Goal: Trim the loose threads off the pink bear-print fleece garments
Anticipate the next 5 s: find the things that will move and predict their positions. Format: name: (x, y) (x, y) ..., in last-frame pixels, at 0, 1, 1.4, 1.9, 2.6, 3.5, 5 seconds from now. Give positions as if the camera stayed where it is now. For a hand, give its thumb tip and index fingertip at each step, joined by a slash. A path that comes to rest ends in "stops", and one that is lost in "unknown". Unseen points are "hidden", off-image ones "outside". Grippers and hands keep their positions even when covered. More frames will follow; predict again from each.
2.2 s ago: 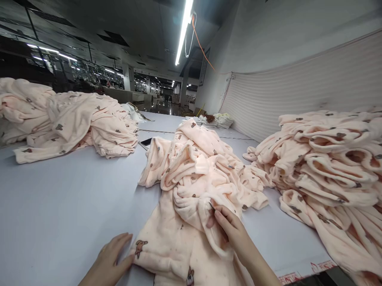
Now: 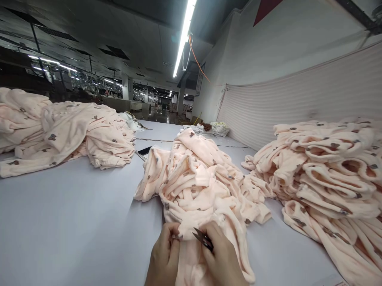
black thread snips: (204, 238) (198, 232) (206, 218) (207, 232) (219, 237) (241, 237) (236, 283)
pink bear-print fleece garment: (194, 208) (193, 205) (192, 204) (193, 206) (197, 211) (214, 216) (221, 235)
left hand: (178, 236)/(180, 236) (173, 239)/(178, 241) (184, 230)/(189, 232) (182, 227)/(192, 222) (191, 220)/(205, 220) (219, 227)/(230, 224) outside/(219, 277)
right hand: (208, 246)/(200, 241) (199, 233)/(191, 232) (206, 225)/(202, 223) (203, 234)/(196, 227) (215, 235)/(208, 232) (238, 236)/(230, 228) outside/(233, 273)

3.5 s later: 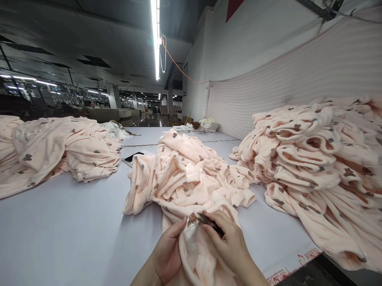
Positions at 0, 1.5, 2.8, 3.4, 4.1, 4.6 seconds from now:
black thread snips: (211, 223) (204, 266) (206, 256) outside outside outside
pink bear-print fleece garment: (186, 208) (191, 225) (192, 225) (196, 230) (194, 233) (193, 237)
left hand: (190, 218)/(200, 213) (187, 276)/(189, 263) (193, 256)/(203, 244) (201, 237)/(211, 235) unknown
right hand: (208, 223)/(202, 217) (210, 274)/(201, 258) (209, 258)/(202, 249) outside outside outside

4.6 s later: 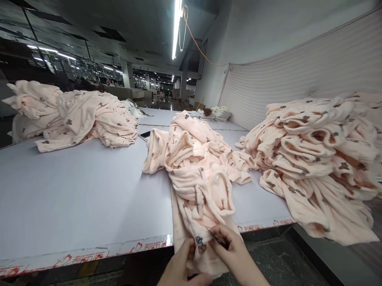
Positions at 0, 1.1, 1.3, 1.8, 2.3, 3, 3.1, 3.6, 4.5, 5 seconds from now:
black thread snips: (218, 239) (214, 234) (223, 217) (219, 216) (219, 234) (219, 232) (222, 230) (221, 232) (188, 262) (221, 219)
right hand: (212, 240)/(209, 241) (218, 239)/(212, 226) (224, 220)/(215, 209) (218, 220)/(212, 215) (215, 236)/(209, 226) (215, 234)/(210, 226) (217, 230)/(211, 226) (217, 234)/(212, 225) (198, 260)/(193, 251) (216, 218)/(212, 216)

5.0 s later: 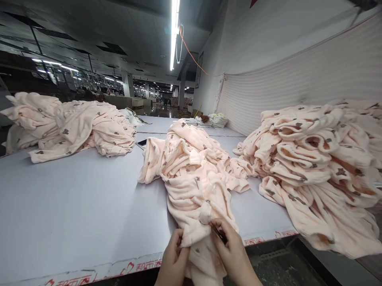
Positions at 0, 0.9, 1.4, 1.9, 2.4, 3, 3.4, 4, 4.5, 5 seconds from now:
black thread snips: (219, 233) (203, 241) (203, 239) (206, 236) (207, 226) (207, 235) (215, 229) (224, 261) (230, 217) (225, 211)
pink bear-print fleece garment: (191, 194) (192, 192) (191, 191) (192, 191) (193, 189) (193, 191) (194, 194) (195, 188) (196, 187) (194, 186)
left hand: (193, 246)/(193, 242) (191, 241)/(192, 236) (191, 239)/(194, 234) unknown
right hand: (214, 231)/(209, 229) (202, 244)/(197, 232) (201, 243)/(196, 231) (211, 240)/(203, 228) (206, 230)/(202, 221) (205, 238)/(201, 228) (208, 231)/(205, 227) (214, 266)/(209, 253) (223, 214)/(220, 218) (216, 208)/(215, 211)

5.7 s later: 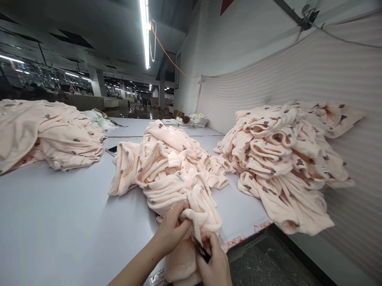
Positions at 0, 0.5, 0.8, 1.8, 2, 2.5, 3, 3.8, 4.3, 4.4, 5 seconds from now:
black thread snips: (202, 250) (205, 232) (201, 225) (213, 241) (219, 235) (186, 249) (205, 263) (193, 215) (187, 217) (181, 208) (181, 215)
pink bear-print fleece garment: (173, 193) (172, 193) (173, 193) (173, 200) (173, 201) (174, 199) (172, 195) (169, 195) (166, 192) (165, 192) (162, 191)
left hand: (190, 218)/(191, 219) (181, 202)/(183, 195) (182, 202)/(184, 200) (168, 242)/(167, 243) (165, 245)/(165, 251) (168, 249)/(166, 245) (184, 216)/(179, 215) (184, 237)/(181, 233) (165, 230)/(171, 220) (161, 228)/(170, 221) (155, 214)/(167, 212)
right hand: (198, 243)/(202, 240) (200, 233)/(199, 222) (201, 224)/(197, 219) (218, 242)/(211, 239) (222, 237)/(217, 235) (185, 252)/(180, 245) (192, 259)/(191, 251) (187, 216)/(182, 217) (191, 219)/(184, 216) (187, 209)/(181, 207) (176, 215)/(173, 213)

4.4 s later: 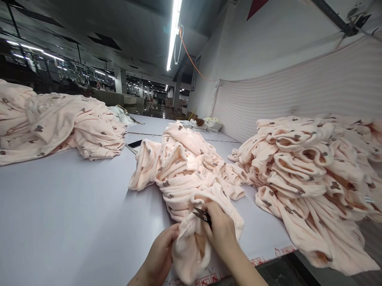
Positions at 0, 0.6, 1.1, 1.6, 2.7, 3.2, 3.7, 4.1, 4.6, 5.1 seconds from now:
black thread snips: (202, 215) (204, 223) (195, 235) (206, 241) (279, 206) (246, 226) (211, 247) (226, 264) (206, 272) (191, 284)
pink bear-print fleece garment: (186, 196) (178, 194) (175, 197) (176, 195) (181, 187) (167, 196) (83, 211) (92, 220) stops
pink bear-print fleece garment: (210, 155) (210, 155) (210, 155) (210, 155) (210, 155) (210, 155) (189, 194) (187, 199) (186, 194) (187, 193)
left hand: (184, 234)/(193, 227) (178, 217)/(190, 217) (173, 208)/(197, 211) (188, 211)/(196, 201) (225, 191)/(225, 182) (172, 208)/(167, 213) (139, 237)/(149, 231) (179, 257)/(187, 235) (176, 250)/(173, 230) (158, 271)/(170, 242)
right hand: (208, 218)/(202, 214) (198, 222)/(194, 219) (197, 237)/(191, 224) (203, 243)/(200, 227) (265, 197)/(264, 199) unknown

